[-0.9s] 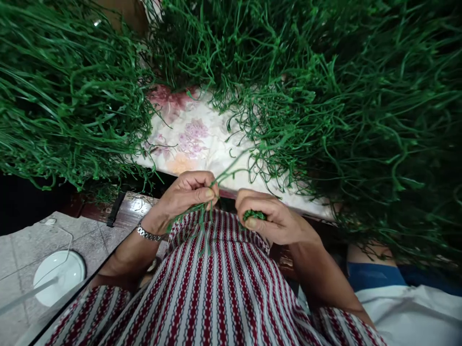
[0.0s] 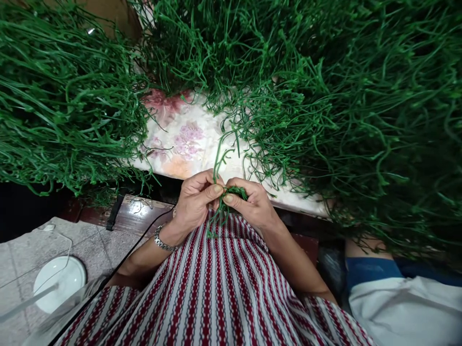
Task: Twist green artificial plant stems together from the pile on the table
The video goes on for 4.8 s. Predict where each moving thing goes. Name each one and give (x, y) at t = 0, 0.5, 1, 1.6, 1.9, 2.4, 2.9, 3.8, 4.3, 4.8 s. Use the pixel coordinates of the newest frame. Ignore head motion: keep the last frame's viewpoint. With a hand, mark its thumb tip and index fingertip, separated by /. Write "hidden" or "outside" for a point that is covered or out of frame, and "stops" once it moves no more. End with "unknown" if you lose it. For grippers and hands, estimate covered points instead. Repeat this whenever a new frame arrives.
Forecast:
long green plant stem: (216, 175) (209, 167) (220, 168) (216, 168) (214, 165) (202, 158) (216, 164) (216, 154) (193, 145) (226, 208)
small bunch of green sprigs: (236, 193) (235, 199) (235, 190) (238, 198) (236, 194) (256, 190) (237, 190) (242, 213) hidden hidden
left hand: (224, 184)/(219, 188) (219, 176)/(214, 182) (225, 181)/(217, 188) (222, 181)/(215, 190) (218, 179)/(214, 187) (206, 172)/(201, 182) (220, 178)/(220, 182) (213, 171)/(208, 181) (191, 174)/(190, 182) (188, 208)/(190, 218)
right hand: (222, 197)/(224, 200) (222, 202)/(225, 206) (223, 190)/(223, 190) (222, 200)/(225, 204) (224, 193)/(225, 198) (238, 190)/(242, 190) (221, 193)/(224, 183) (233, 211)/(232, 216) unknown

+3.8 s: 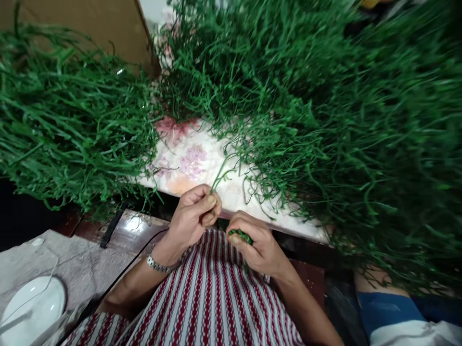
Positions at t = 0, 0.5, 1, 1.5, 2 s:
long green plant stem: (218, 177) (199, 169) (227, 230) hidden hidden
left hand: (215, 193)/(210, 202) (195, 196)/(193, 203) (191, 229)/(192, 238) (159, 185)/(178, 185) (191, 182)/(198, 190)

